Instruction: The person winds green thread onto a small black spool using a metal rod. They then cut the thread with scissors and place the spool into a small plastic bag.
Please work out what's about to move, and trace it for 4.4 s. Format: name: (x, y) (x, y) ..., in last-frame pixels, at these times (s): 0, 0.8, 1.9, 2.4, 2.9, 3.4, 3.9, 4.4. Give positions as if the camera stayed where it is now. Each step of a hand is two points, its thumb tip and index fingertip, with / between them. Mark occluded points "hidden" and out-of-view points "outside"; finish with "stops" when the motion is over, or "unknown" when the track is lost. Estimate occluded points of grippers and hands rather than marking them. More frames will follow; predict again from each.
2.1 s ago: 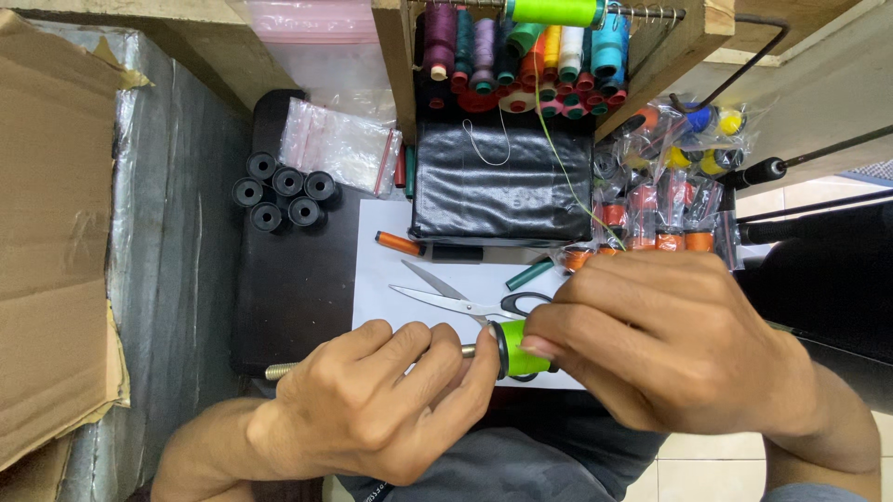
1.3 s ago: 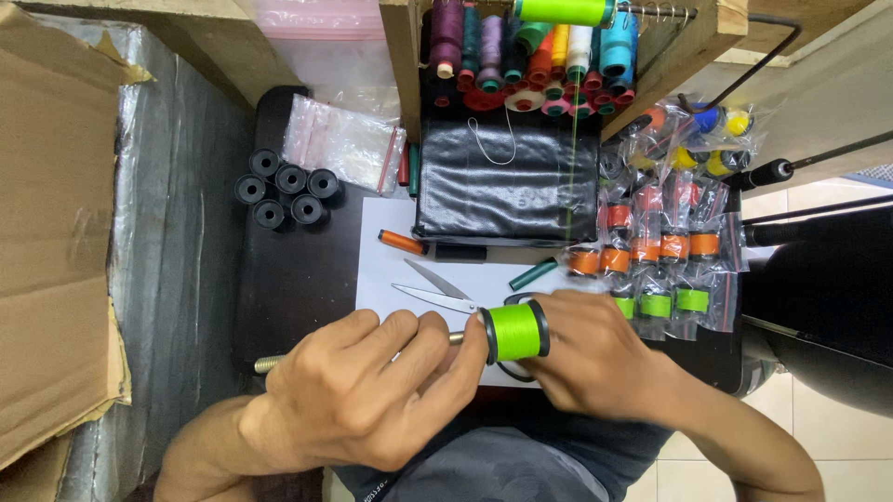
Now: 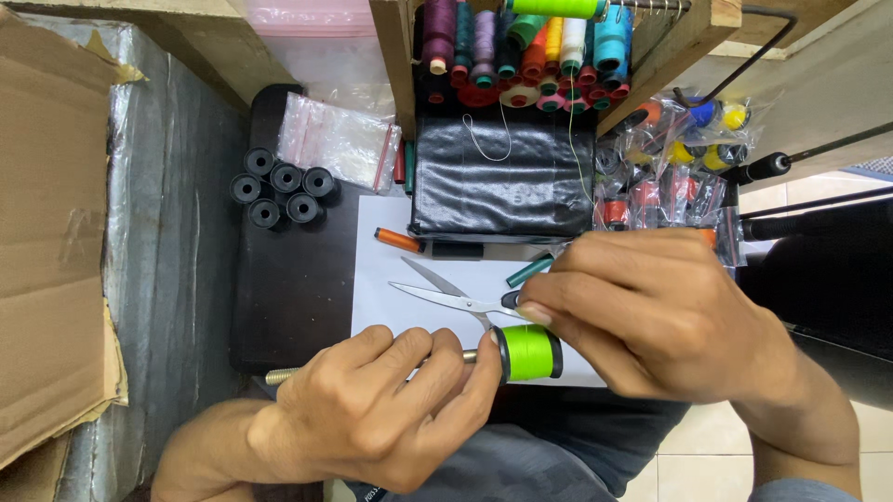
small black spool with green thread: (529, 353) (519, 329) (510, 327) (521, 357) (498, 293) (496, 281) stops
metal rod: (386, 365) (380, 350) (374, 347) (386, 353) (380, 304) (384, 302) stops
left hand: (479, 381)/(491, 344) (481, 348)/(480, 326) (459, 335)/(475, 319) (472, 347)/(481, 342) (453, 297)/(463, 289) (459, 293)/(467, 284) stops
right hand: (530, 305)/(533, 296) (513, 409)/(528, 392) (534, 408)/(546, 398) (537, 309)/(541, 302) (506, 325)/(518, 322) (507, 348)/(517, 344) (508, 352)/(519, 341) (509, 358)/(517, 349)

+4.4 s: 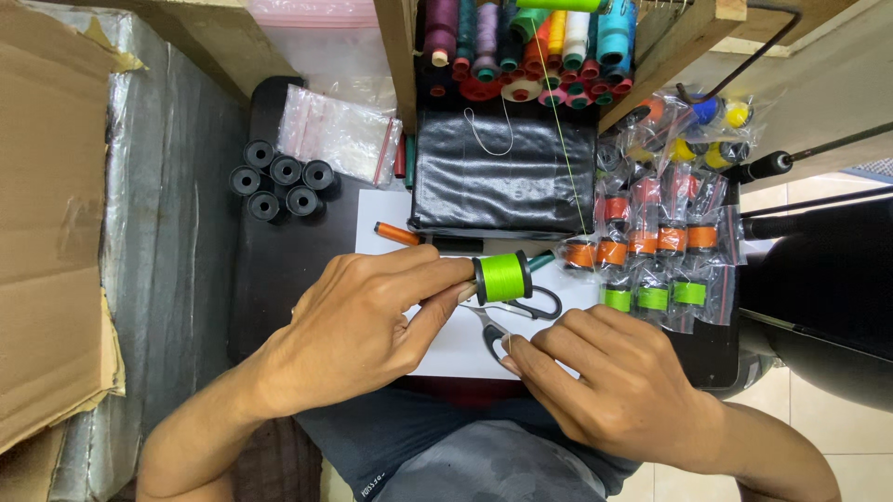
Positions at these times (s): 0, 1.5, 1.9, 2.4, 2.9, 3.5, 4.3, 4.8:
small black spool with green thread: (502, 278) (515, 311) (492, 295) (495, 290) (509, 316) (490, 294) (485, 308) (500, 329)
metal rod: (389, 297) (394, 321) (370, 316) (375, 312) (383, 329) (367, 319) (357, 330) (368, 347)
left hand: (464, 290)/(473, 279) (468, 324)/(483, 309) (448, 313)/(460, 291) (453, 307)/(463, 289) (449, 327)/(465, 319) (448, 311)/(453, 292) (429, 322)/(447, 309) (428, 339)/(450, 337)
right hand: (509, 353)/(518, 344) (536, 296)/(552, 283) (520, 296)/(529, 307) (547, 366)/(548, 353) (525, 286)/(536, 279) (519, 366)/(528, 350) (504, 332)/(499, 321) (528, 367)/(543, 348)

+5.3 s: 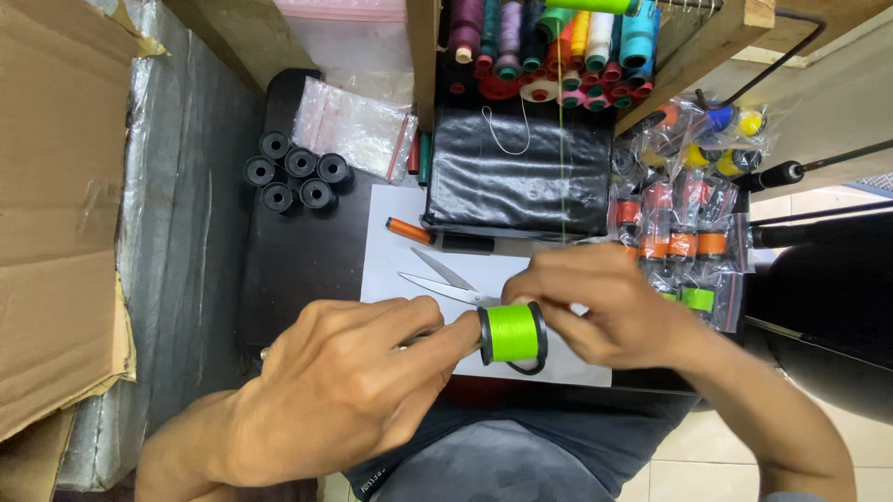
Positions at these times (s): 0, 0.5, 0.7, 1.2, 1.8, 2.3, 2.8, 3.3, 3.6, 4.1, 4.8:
small black spool with green thread: (512, 333) (509, 320) (512, 330) (499, 314) (506, 325) (513, 336) (498, 308) (508, 328) (511, 335) (501, 314) (510, 333)
metal rod: (378, 344) (376, 337) (377, 346) (367, 332) (374, 343) (380, 347) (368, 330) (373, 346) (376, 350) (369, 336) (375, 349)
left hand: (438, 340)/(466, 333) (430, 328)/(463, 321) (445, 338)/(466, 332) (427, 326)/(458, 319) (441, 337)/(462, 331) (445, 339)/(466, 334) (426, 319)/(457, 311) (435, 335)/(459, 333) (440, 336)/(464, 334) (437, 321)/(459, 316) (439, 340)/(461, 335)
right hand: (536, 291)/(512, 305) (541, 395)/(558, 375) (552, 360)/(567, 342) (532, 313)/(543, 331) (555, 365)/(562, 345) (535, 297)/(538, 286) (516, 374)/(518, 357) (560, 355)/(558, 342) (550, 314)/(552, 301) (518, 381)/(519, 359) (553, 352)/(566, 337)

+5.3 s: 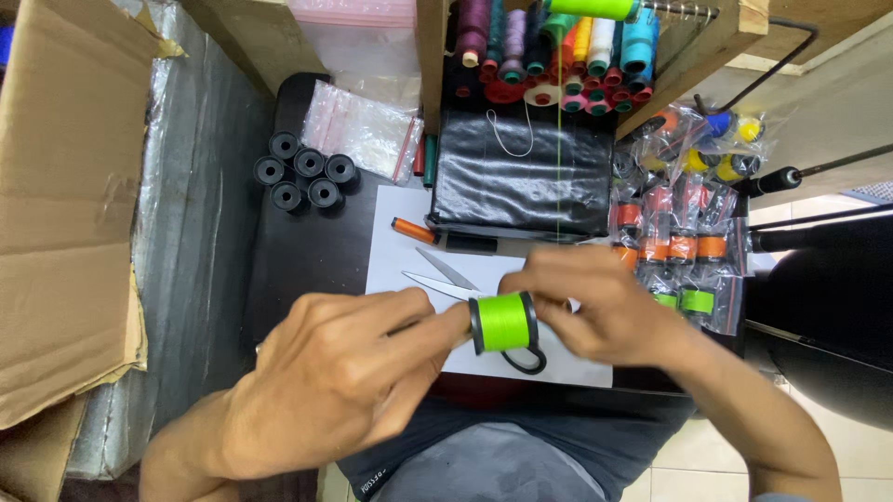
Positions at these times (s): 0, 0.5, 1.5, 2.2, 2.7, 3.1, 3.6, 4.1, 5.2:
small black spool with green thread: (502, 322) (506, 311) (509, 325) (512, 340) (507, 321) (514, 341) (516, 348) (506, 321) (517, 350)
metal rod: (370, 337) (377, 330) (377, 341) (377, 352) (377, 343) (383, 357) (382, 361) (375, 342) (384, 365)
left hand: (432, 331)/(460, 327) (437, 327)/(465, 313) (439, 334)/(460, 332) (450, 346)/(472, 336) (442, 330)/(466, 318) (454, 346)/(472, 336) (452, 351)/(473, 341) (443, 333)/(464, 317) (460, 352)/(477, 340)
right hand: (526, 293)/(503, 295) (534, 374)/(552, 366) (555, 333)/(564, 324) (515, 288)/(505, 293) (540, 386)/(550, 371) (547, 319)/(552, 319) (529, 285)/(523, 288) (522, 399)/(534, 380) (541, 323)/(556, 305)

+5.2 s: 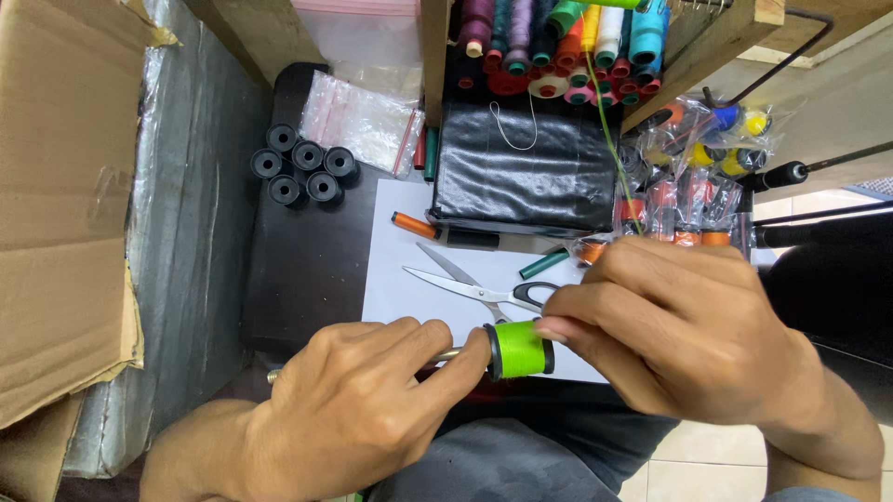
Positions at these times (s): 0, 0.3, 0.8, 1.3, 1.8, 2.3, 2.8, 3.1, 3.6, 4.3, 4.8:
small black spool with green thread: (519, 349) (509, 322) (519, 358) (522, 368) (498, 279) (500, 277) (514, 326) (519, 349) (528, 362) (506, 310) (522, 350)
metal rod: (384, 364) (378, 342) (382, 371) (381, 379) (381, 308) (387, 306) (391, 349) (390, 365) (395, 374) (383, 333) (393, 360)
left hand: (461, 350)/(478, 338) (439, 325)/(467, 317) (465, 359)/(478, 348) (450, 369)/(482, 358) (453, 295)/(461, 286) (453, 292)/(460, 284) (444, 333)/(477, 320) (454, 354)/(484, 340) (467, 365)/(487, 355) (440, 316)/(466, 305) (456, 350)/(482, 340)
right hand: (545, 323)/(560, 304) (564, 359)/(581, 343) (543, 333)/(561, 316) (525, 310)/(530, 303) (503, 298)/(510, 301) (505, 341)/(517, 335) (548, 398)/(556, 388) (550, 353)/(566, 347) (539, 310)/(548, 299) (519, 390)/(531, 379) (542, 325)/(552, 317)

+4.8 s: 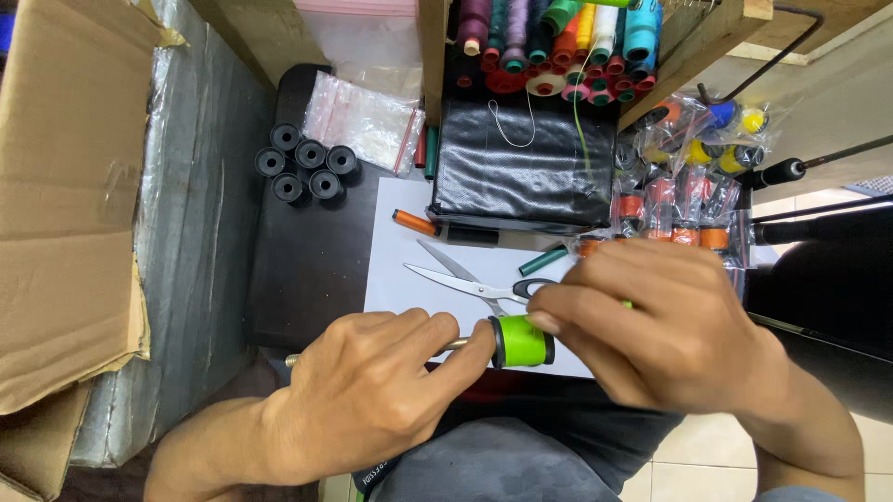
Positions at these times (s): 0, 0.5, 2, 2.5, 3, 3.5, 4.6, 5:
small black spool with green thread: (520, 340) (502, 306) (513, 330) (518, 345) (511, 329) (515, 332) (501, 312) (511, 328)
metal rod: (393, 350) (378, 328) (385, 345) (389, 355) (381, 344) (388, 350) (373, 335) (383, 348)
left hand: (456, 341)/(481, 331) (436, 314)/(463, 302) (449, 332)/(472, 322) (460, 355)/(480, 340) (449, 330)/(469, 322) (451, 340)/(477, 326) (433, 316)/(460, 306) (443, 332)/(472, 322)
right hand: (539, 313)/(548, 306) (502, 350)/(517, 345) (534, 373)/(548, 360) (522, 310)/(533, 300) (521, 321)/(500, 310) (535, 389)/(549, 371) (498, 349)/(517, 348) (533, 393)/(547, 371)

